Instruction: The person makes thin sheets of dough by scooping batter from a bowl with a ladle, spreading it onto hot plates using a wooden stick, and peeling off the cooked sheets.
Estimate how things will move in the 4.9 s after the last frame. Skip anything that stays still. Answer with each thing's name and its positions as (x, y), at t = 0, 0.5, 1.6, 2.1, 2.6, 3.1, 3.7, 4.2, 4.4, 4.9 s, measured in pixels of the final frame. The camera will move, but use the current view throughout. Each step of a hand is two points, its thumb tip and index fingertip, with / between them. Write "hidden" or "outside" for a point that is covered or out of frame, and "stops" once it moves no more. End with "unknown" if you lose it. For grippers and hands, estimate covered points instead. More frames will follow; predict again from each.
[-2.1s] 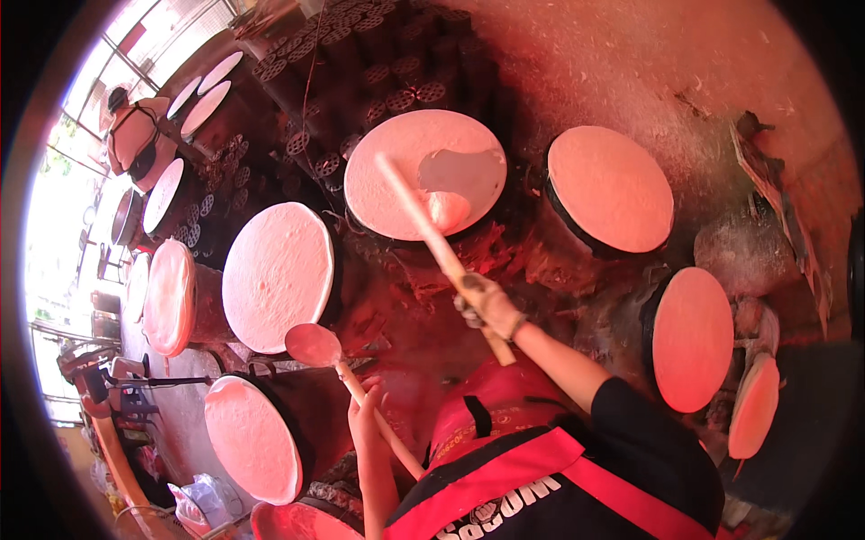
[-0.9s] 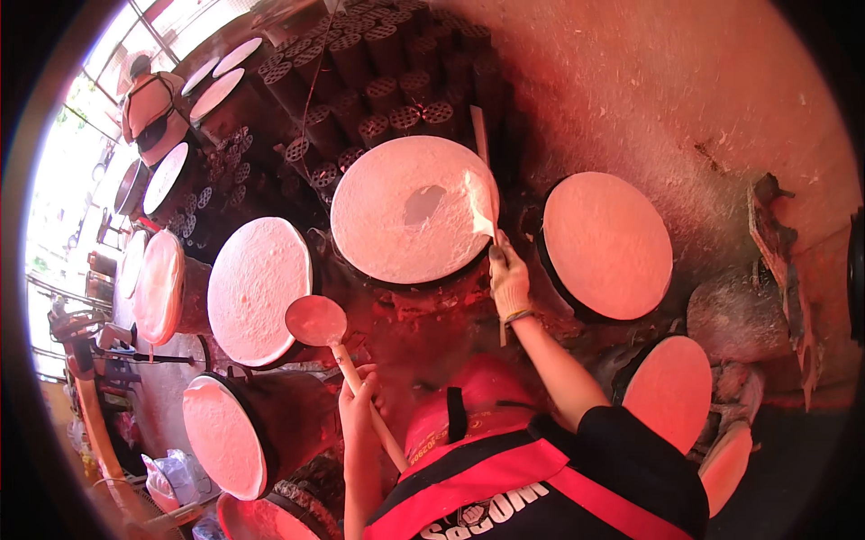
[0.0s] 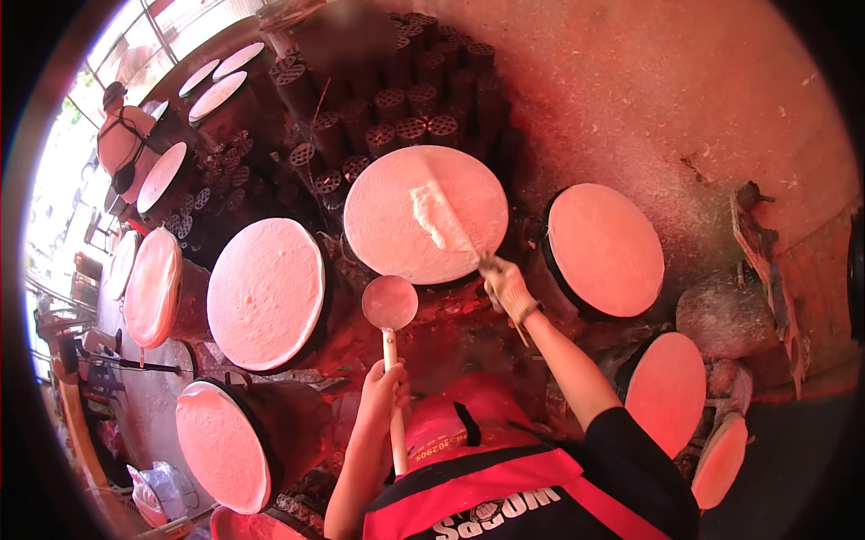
long flat wooden stick: (474, 250) (449, 300) (393, 292) (214, 446) (172, 406) (65, 299) (168, 344) (203, 478) (232, 514) outside
metal ladle with pale handle: (392, 362) (414, 288) (374, 472) outside outside outside outside outside outside outside
thin round dough sheet: (222, 447) (222, 447) (222, 447) (222, 447) (234, 441) (124, 310) (153, 289) stops
left hand: (400, 364)/(401, 360) (415, 278)/(407, 274) (375, 471)/(379, 466) outside/(332, 538) outside outside outside outside outside outside
right hand: (485, 263)/(480, 266) (463, 331)/(458, 328) (455, 348)/(450, 324) (253, 419)/(255, 413) (189, 389)/(192, 382) (84, 287)/(85, 278) (176, 309)/(173, 308) (191, 464)/(201, 461) (223, 512)/(231, 508) (249, 539)/outside

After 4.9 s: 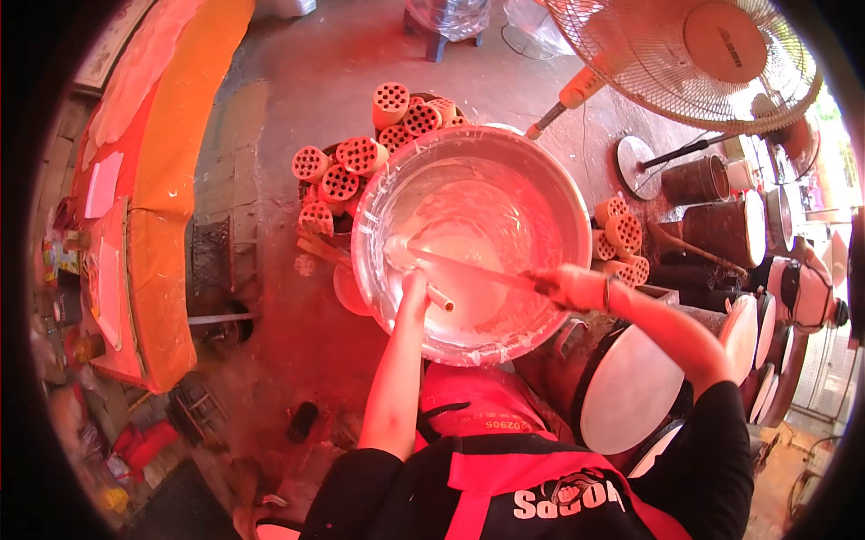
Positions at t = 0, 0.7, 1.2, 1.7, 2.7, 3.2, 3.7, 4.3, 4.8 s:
long flat wooden stick: (507, 279) (549, 350) (520, 347) (513, 397) (584, 419) (669, 460) (627, 436) (623, 428) (620, 437)
metal ladle with pale handle: (419, 277) (411, 279) (456, 283) (434, 355) (544, 357) (661, 421) (687, 426) (581, 412) (576, 426)
left hand: (429, 271)/(430, 270) (419, 259)/(411, 238) (462, 279)/(462, 279) (441, 335)/(459, 330) (566, 348)/(560, 357) (663, 421)/(671, 413) (692, 428)/(691, 423) (585, 414)/(578, 416) (592, 421)/(577, 429)
right hand: (556, 299)/(529, 276) (560, 379)/(554, 362) (539, 388)/(538, 357) (536, 439)/(545, 413) (550, 477)/(571, 467) (640, 482)/(657, 472) (592, 460)/(605, 453) (604, 439)/(610, 429) (604, 449)/(610, 440)

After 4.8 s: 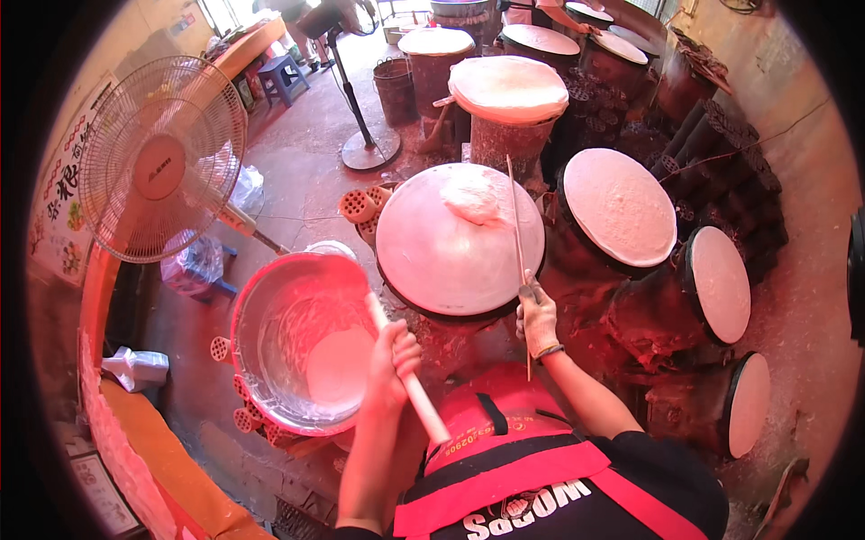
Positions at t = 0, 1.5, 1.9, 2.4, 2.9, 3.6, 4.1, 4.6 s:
long flat wooden stick: (520, 263) (492, 241) (481, 240) (508, 249) (474, 296) (485, 307) (505, 304) (527, 288)
metal ladle with pale handle: (389, 340) (733, 348) (728, 338) (707, 371) (328, 462) (355, 482) (383, 468) (420, 430)
left hand: (399, 320)/(392, 339) (800, 305)/(749, 369) (786, 299)/(742, 329) (784, 342)/(719, 393) (346, 438)/(353, 438) (368, 474)/(348, 461) (395, 454)/(398, 449) (436, 415)/(442, 412)
right hand: (523, 287)/(524, 274) (546, 242)/(531, 241) (538, 233)/(522, 234) (560, 263)/(545, 260) (490, 330)/(468, 331) (486, 319)/(485, 310) (514, 320)/(503, 323) (550, 307)/(536, 306)

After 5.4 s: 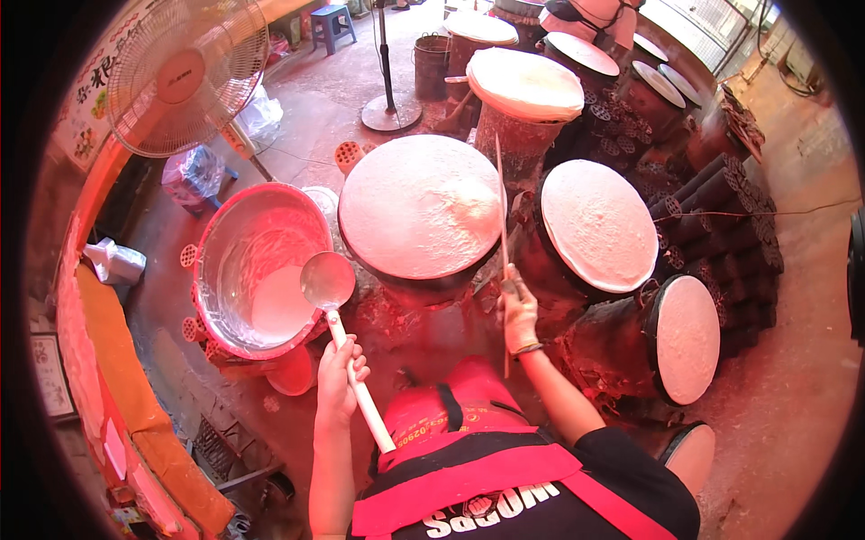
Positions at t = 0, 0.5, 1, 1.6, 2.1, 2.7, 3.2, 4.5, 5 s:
long flat wooden stick: (504, 250) (459, 256) (479, 286) (439, 280) (404, 298) (530, 246) (598, 110) (613, 149) (667, 295)
metal ladle with pale handle: (343, 346) (362, 346) (377, 279) (345, 284) (312, 339) (428, 317) (464, 291) (481, 175) (628, 228)
thin round dough sheet: (599, 225) (599, 225) (599, 225) (599, 225) (599, 225) (603, 222) (625, 144) (528, 84) (528, 84)
left hand: (347, 339)/(351, 336) (363, 333)/(373, 335) (385, 269)/(381, 271) (356, 266)/(360, 273) (321, 332)/(320, 334) (422, 309)/(440, 308) (462, 281)/(474, 280) (490, 175)/(489, 176) (631, 234)/(626, 224)
right hand: (500, 286)/(499, 271) (471, 287)/(472, 273) (481, 338)/(488, 322) (444, 315)/(447, 305) (425, 355)/(433, 331) (573, 276)/(576, 271) (640, 137)/(640, 135) (626, 192)/(611, 197) (670, 328)/(668, 313)

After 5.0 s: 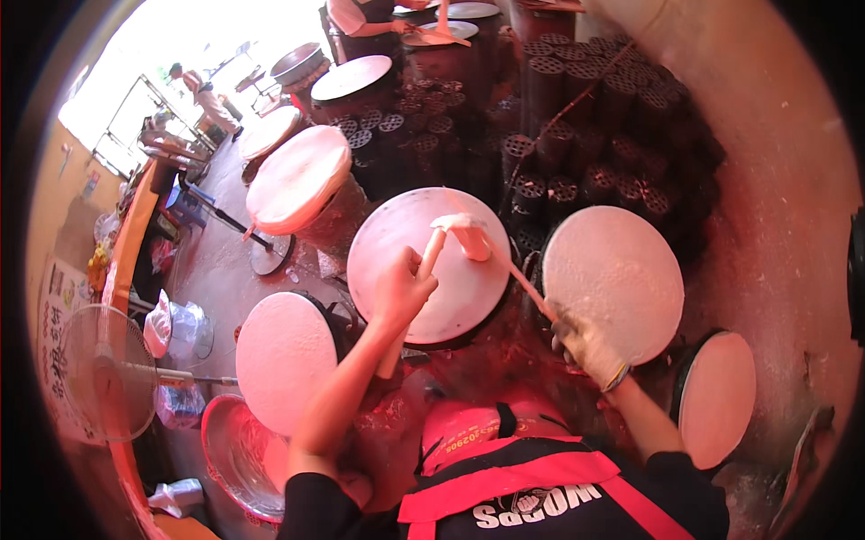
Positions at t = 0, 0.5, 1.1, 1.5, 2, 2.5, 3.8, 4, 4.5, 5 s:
long flat wooden stick: (530, 292) (513, 301) (462, 299) (455, 281) (435, 287) (442, 283) (437, 267) (454, 318) (475, 363) (368, 324)
metal ladle with pale handle: (423, 274) (439, 236) (379, 264) (359, 298) (357, 302) (358, 387) (377, 462) (365, 459) (328, 428) (302, 477)
left hand: (431, 276)/(419, 270) (437, 243)/(438, 234) (375, 267)/(379, 264) (359, 304)/(360, 300) (359, 325)/(357, 323) (356, 380)/(368, 380) (384, 449)/(390, 450) (374, 445)/(376, 437) (340, 422)/(342, 411) (312, 474)/(313, 462)
right hand: (555, 326)/(549, 305) (521, 350)/(525, 332) (448, 325)/(461, 307) (458, 299)/(461, 284) (432, 304)/(438, 287) (451, 298)/(452, 284) (470, 273)/(471, 284) (505, 318)/(501, 330) (512, 404)/(503, 390) (368, 338)/(363, 341)

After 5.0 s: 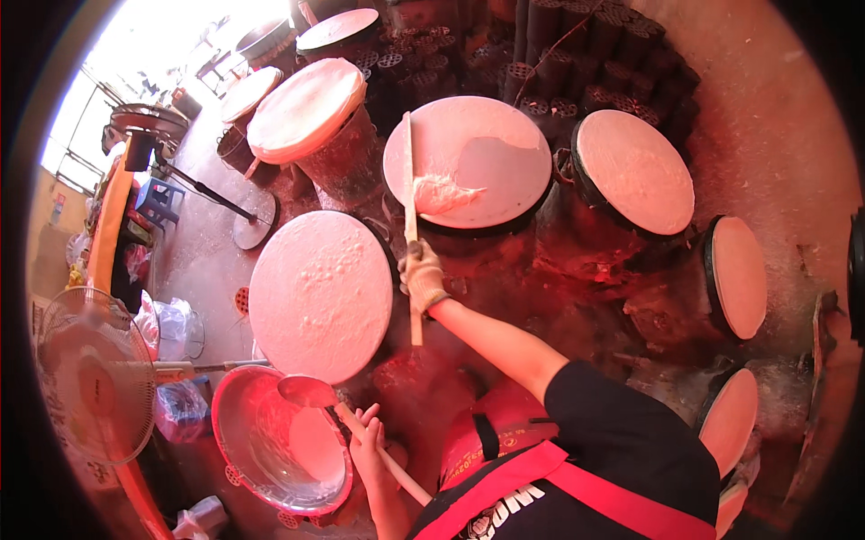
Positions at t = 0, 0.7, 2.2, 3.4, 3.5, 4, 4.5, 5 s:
long flat wooden stick: (411, 227) (488, 246) (539, 193) (519, 198) (532, 222) (522, 226) (540, 212) (632, 264)
metal ladle with pale handle: (358, 429) (392, 385) (437, 321) (456, 308) (446, 280) (446, 225) (420, 315) (535, 301)
left hand: (373, 419)/(367, 407) (416, 376)/(410, 362) (444, 309)/(443, 314) (462, 293)/(462, 298) (454, 268)/(452, 275) (447, 208)/(451, 212) (425, 303)/(430, 305) (541, 298)/(544, 302)
right hand: (412, 241)/(405, 248) (500, 258)/(490, 255) (542, 210)/(539, 203) (542, 212)/(534, 218) (568, 245)/(556, 241) (547, 244)/(533, 239) (554, 244)/(551, 238) (623, 319)/(632, 313)

